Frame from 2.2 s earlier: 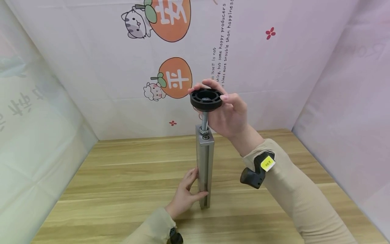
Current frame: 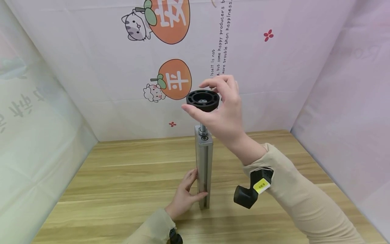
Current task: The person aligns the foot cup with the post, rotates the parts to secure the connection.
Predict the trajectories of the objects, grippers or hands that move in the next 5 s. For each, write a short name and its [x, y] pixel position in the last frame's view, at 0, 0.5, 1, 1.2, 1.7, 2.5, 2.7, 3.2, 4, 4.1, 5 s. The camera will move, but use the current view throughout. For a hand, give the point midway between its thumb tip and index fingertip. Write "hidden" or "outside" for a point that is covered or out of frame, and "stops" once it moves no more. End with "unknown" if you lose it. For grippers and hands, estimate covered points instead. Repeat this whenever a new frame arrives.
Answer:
right hand: [196, 97] [208, 92] [211, 87] [211, 86] [211, 93] [203, 102] [202, 102] [191, 102] [204, 93] [202, 93] [211, 91]

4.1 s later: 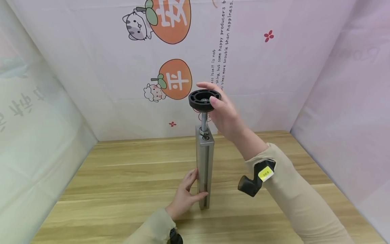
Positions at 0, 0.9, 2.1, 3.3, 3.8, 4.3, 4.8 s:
right hand: [203, 92] [212, 91] [209, 99] [198, 104] [197, 103] [207, 86] [209, 90]

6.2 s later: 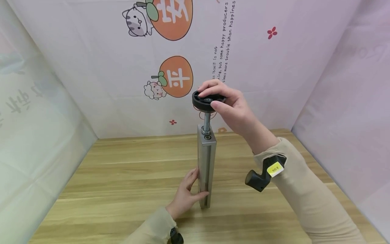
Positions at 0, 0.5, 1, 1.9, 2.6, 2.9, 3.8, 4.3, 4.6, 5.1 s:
right hand: [210, 100] [204, 103] [196, 102] [213, 87] [215, 90] [217, 92] [216, 97] [210, 102] [204, 103] [198, 101]

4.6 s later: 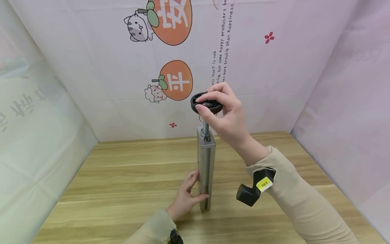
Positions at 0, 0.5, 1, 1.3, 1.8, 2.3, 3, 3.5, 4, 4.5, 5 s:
right hand: [202, 105] [197, 104] [204, 97] [210, 91] [211, 93] [215, 94] [214, 99] [210, 105] [201, 107] [203, 106] [212, 97]

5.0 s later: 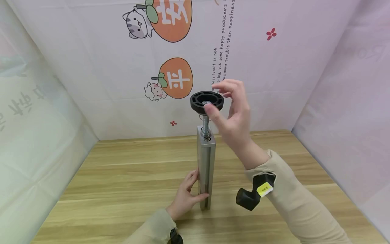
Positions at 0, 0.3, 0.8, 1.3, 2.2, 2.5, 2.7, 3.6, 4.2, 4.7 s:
black foot cup with threaded stem: [207, 106] [207, 106] [207, 106] [207, 106] [207, 106] [207, 106] [207, 105] [208, 105] [232, 108] [248, 135]
silver aluminum post: [206, 168] [206, 168] [207, 168] [206, 168] [207, 169] [207, 168] [206, 169] [206, 167] [197, 157] [196, 165]
left hand: [208, 180] [208, 180] [208, 181] [208, 180] [208, 180] [208, 181] [208, 181] [207, 180] [190, 173] [192, 174]
right hand: [212, 95] [211, 85] [209, 91] [215, 93] [210, 97] [207, 101] [203, 105] [201, 104] [231, 107] [252, 134]

